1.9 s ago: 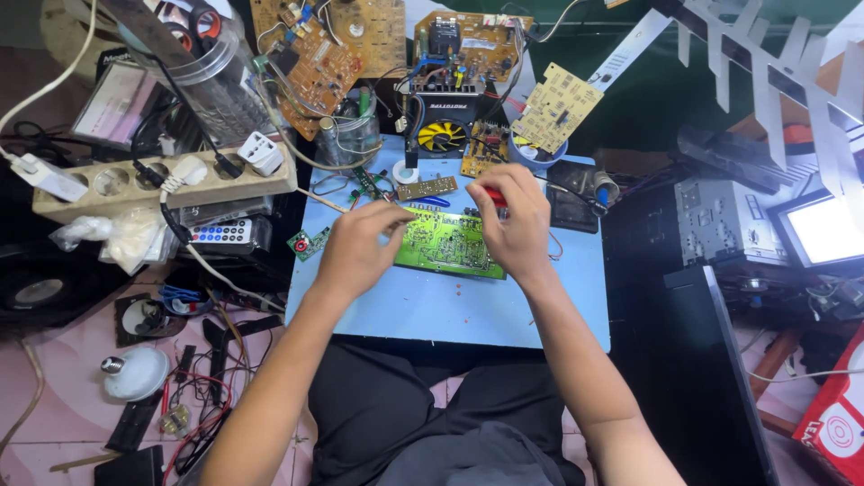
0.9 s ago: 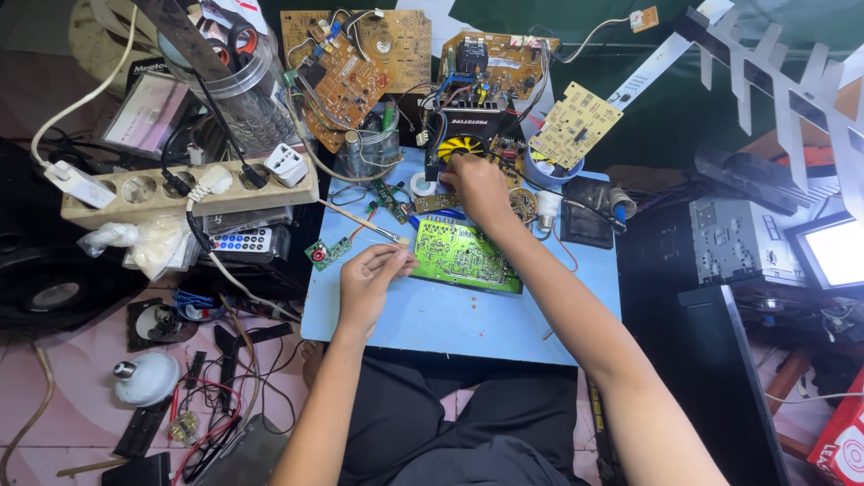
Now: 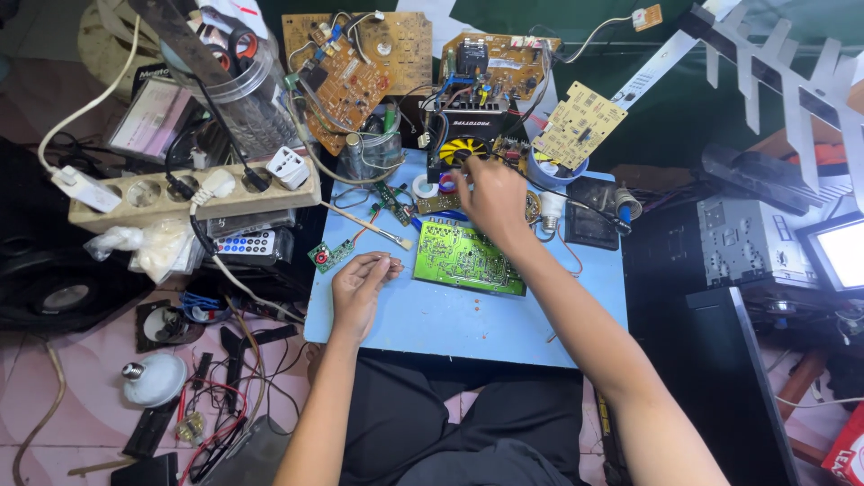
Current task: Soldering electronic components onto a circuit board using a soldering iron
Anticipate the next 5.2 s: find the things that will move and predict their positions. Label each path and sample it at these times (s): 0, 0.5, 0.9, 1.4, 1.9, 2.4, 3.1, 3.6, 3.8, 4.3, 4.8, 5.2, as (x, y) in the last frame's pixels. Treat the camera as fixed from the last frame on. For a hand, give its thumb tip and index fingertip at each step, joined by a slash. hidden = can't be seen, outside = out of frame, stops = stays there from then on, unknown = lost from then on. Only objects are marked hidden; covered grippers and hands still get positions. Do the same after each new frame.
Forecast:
left hand: (386, 260)/(387, 257) (431, 265)/(429, 261) (425, 258)/(424, 255) (414, 266)/(414, 263) stops
right hand: (454, 181)/(465, 182) (439, 270)/(437, 261) (451, 266)/(453, 257) (457, 190)/(479, 156) (466, 185)/(476, 154) (470, 192)/(478, 183) (467, 191)/(474, 167) (471, 190)/(476, 166) (467, 192)/(482, 172) (457, 188)/(464, 167) (468, 199)/(482, 195) (468, 190)/(478, 155)

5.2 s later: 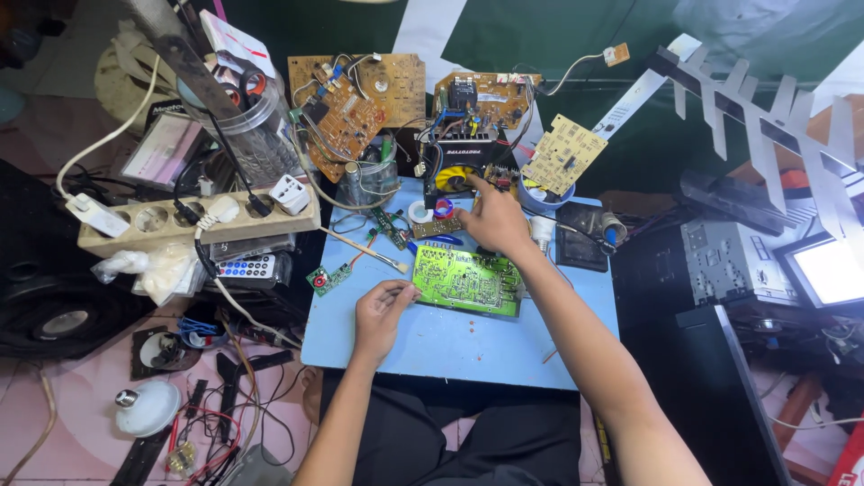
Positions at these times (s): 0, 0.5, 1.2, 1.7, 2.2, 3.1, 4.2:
thin piece of solder wire: hidden hidden (426, 286) (456, 277) (471, 264) (487, 268) (472, 288)
left hand: (413, 288)/(413, 286) (413, 289)/(413, 286) (412, 278)/(413, 273) (443, 265)/(442, 262) (443, 231)/(441, 227) (465, 243)/(463, 235) (461, 258)/(454, 250)
right hand: (460, 213)/(469, 181) (458, 210)/(460, 178) (440, 299)/(432, 278) (470, 286)/(467, 286) (502, 296)/(500, 298) (510, 293)/(501, 292) (490, 320)/(482, 315)

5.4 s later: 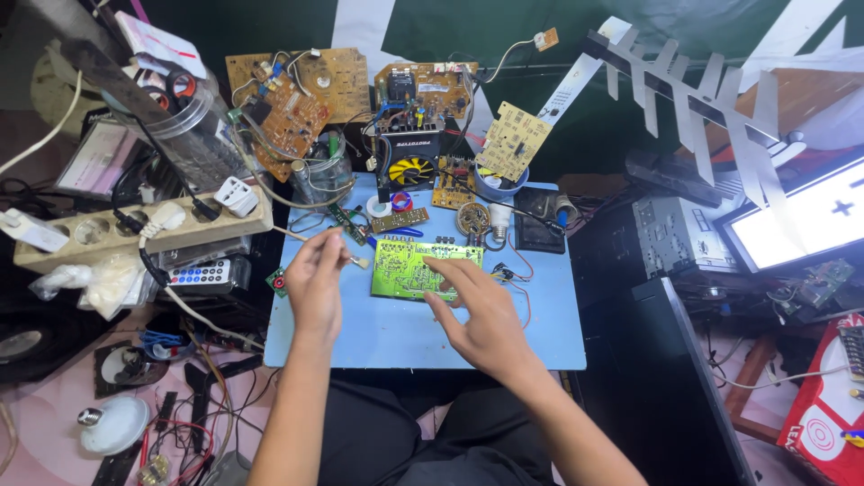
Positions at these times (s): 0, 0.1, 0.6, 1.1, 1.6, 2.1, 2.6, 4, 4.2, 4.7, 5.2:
thin piece of solder wire: hidden hidden (348, 287) (351, 288) (381, 298) (393, 309) (396, 299) (406, 311) (403, 315) (406, 309) hidden
left hand: (336, 239)/(340, 230) (332, 250)/(334, 245) (338, 271)/(343, 268) (337, 273)/(342, 270) (354, 283)/(357, 279) (369, 284)/(371, 280) (352, 271)/(353, 266) (397, 298)/(401, 296) (383, 294)/(388, 288) stops
right hand: (429, 293)/(424, 266) (428, 326)/(411, 303) unknown

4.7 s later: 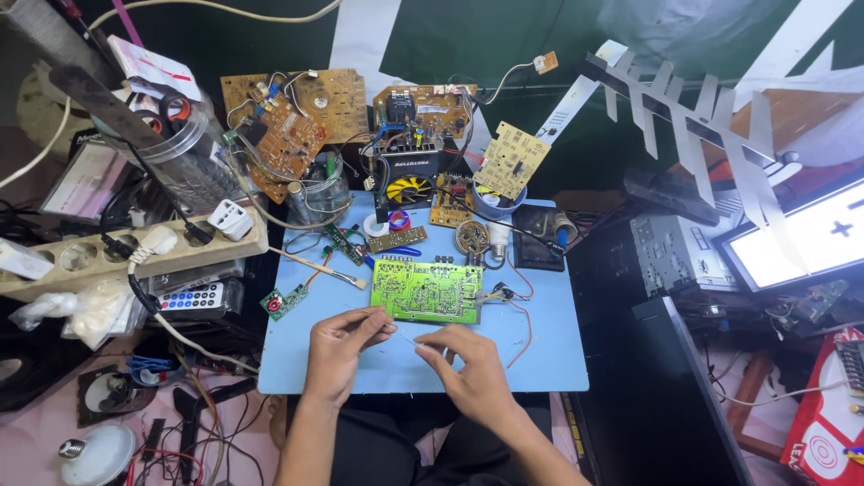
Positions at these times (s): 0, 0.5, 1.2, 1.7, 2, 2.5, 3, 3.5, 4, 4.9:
blue-handled soldering iron: (562, 236) (562, 236) (559, 241) (566, 211) (563, 225) (494, 289) (486, 286) (493, 280) (480, 249) (430, 211)
left hand: (383, 317)/(387, 311) (381, 315)/(381, 306) (353, 312)/(354, 299) (350, 309)/(353, 297) (353, 309)/(355, 300) (351, 296)/(349, 288) (348, 288)/(349, 282) (350, 286)/(348, 280) (348, 284)/(346, 280) (339, 278)/(336, 277)
right hand: (417, 348)/(413, 343) (472, 314)/(481, 302) (556, 236)/(556, 232) (544, 209)/(562, 201) (564, 198)/(571, 203) (517, 277)/(513, 270) (492, 281)/(503, 269) (499, 273)/(506, 267) (484, 238)/(494, 235) (427, 205)/(431, 194)

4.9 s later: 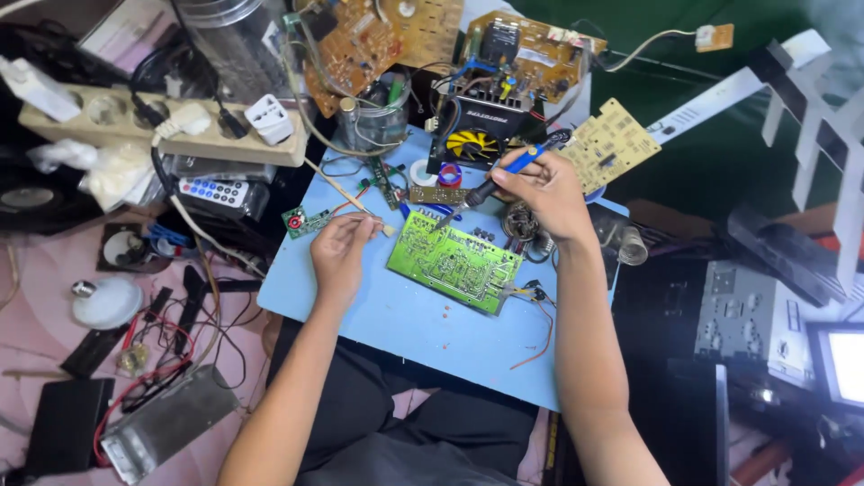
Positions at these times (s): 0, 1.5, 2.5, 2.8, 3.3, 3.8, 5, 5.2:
blue-handled soldering iron: (494, 182) (480, 191) (470, 196) stops
left hand: (369, 221)/(367, 218) (406, 204)/(407, 197) (401, 204)/(399, 195) (402, 204)/(400, 195) (404, 204)/(403, 196) stops
right hand: (494, 174)/(503, 162) (478, 192)/(485, 173) stops

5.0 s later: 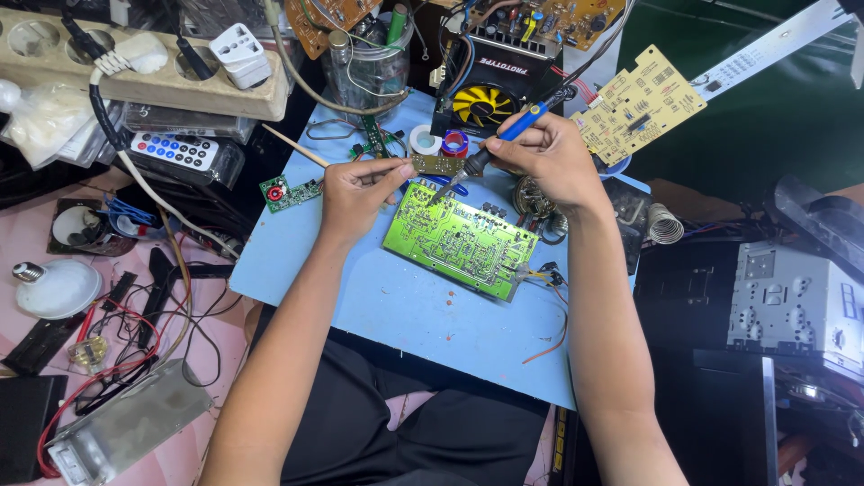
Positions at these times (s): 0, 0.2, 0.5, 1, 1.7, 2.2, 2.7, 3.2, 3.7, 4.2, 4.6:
blue-handled soldering iron: (487, 153) (486, 154) (486, 154) (485, 154) (485, 155) (485, 153) (484, 156) (489, 155) (491, 153) (505, 160) (521, 164)
right hand: (489, 145)/(501, 131) (488, 145)/(500, 131) (488, 145)/(500, 131) (488, 144)/(500, 132) (482, 146)/(495, 134) (486, 145)/(497, 133) (487, 149)/(497, 136) (488, 149)/(496, 137) (491, 147)/(499, 128) (503, 143)/(510, 140) (518, 145)/(528, 142)

